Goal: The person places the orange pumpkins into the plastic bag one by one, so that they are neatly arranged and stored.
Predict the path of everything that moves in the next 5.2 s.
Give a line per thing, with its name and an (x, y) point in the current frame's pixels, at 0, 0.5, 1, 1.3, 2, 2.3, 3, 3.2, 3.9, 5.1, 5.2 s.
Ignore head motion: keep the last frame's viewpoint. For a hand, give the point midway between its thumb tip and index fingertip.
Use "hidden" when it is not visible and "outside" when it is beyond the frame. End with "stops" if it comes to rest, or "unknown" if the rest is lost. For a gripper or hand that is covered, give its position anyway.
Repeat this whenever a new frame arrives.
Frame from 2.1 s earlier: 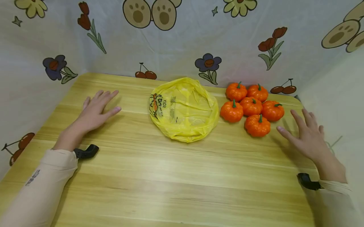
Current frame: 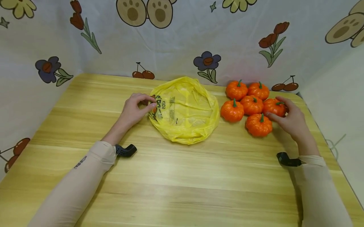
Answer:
small orange pumpkin: (274, 108) (274, 109) (281, 104) (285, 96) (243, 80) (220, 77) (188, 75) (186, 81) (183, 89) stops
right hand: (275, 104) (276, 106) (286, 101) (290, 94) (247, 78) (222, 75) (191, 74) (188, 80) (185, 87) (215, 77) (218, 78)

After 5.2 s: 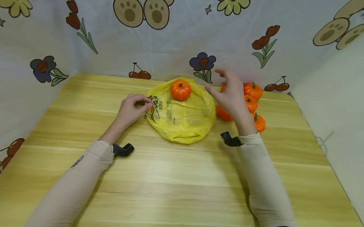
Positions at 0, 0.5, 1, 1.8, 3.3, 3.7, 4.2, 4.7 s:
small orange pumpkin: (257, 124) (257, 124) (257, 124) (257, 124) (253, 126) (254, 126) (257, 118) (250, 105)
right hand: (213, 78) (233, 81) (271, 90) (298, 106) (256, 124) (257, 123) (259, 115) (252, 104)

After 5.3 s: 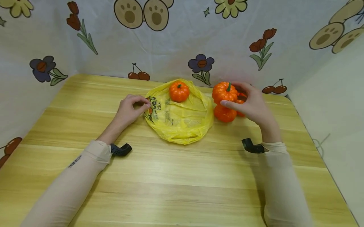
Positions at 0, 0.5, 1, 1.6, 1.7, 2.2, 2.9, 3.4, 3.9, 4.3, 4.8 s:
small orange pumpkin: (225, 94) (204, 85) (182, 81) (161, 84) (159, 86) (156, 95) (158, 97) stops
right hand: (228, 93) (206, 84) (184, 79) (161, 82) (160, 84) (157, 93) (158, 87) (173, 81) (198, 82) (221, 84) (255, 90)

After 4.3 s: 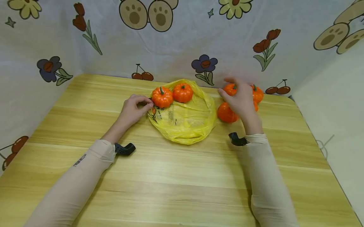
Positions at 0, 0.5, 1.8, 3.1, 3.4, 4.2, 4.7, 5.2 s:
small orange pumpkin: (255, 106) (255, 106) (248, 108) (255, 96) (253, 91) (201, 93) (177, 106) (163, 115)
right hand: (225, 84) (259, 90) (252, 103) (260, 94) (256, 88) (204, 93) (180, 105) (166, 114)

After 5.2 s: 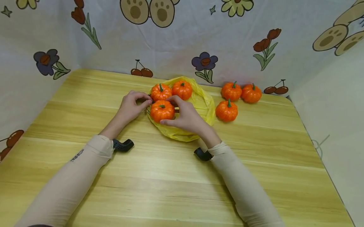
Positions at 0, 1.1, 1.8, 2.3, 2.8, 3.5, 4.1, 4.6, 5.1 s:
right hand: (165, 111) (165, 114) (170, 108) (188, 95) (217, 88) (246, 97) (232, 107) (230, 110) (231, 106)

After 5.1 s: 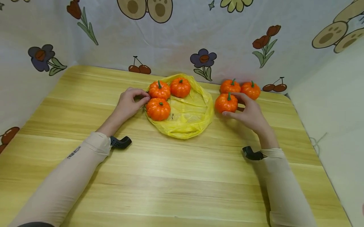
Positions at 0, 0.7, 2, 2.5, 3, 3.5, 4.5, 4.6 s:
small orange pumpkin: (226, 103) (199, 99) (177, 100) stops
right hand: (230, 104) (202, 98) (181, 102) (182, 102) (197, 88) (225, 79) (257, 82) (256, 84)

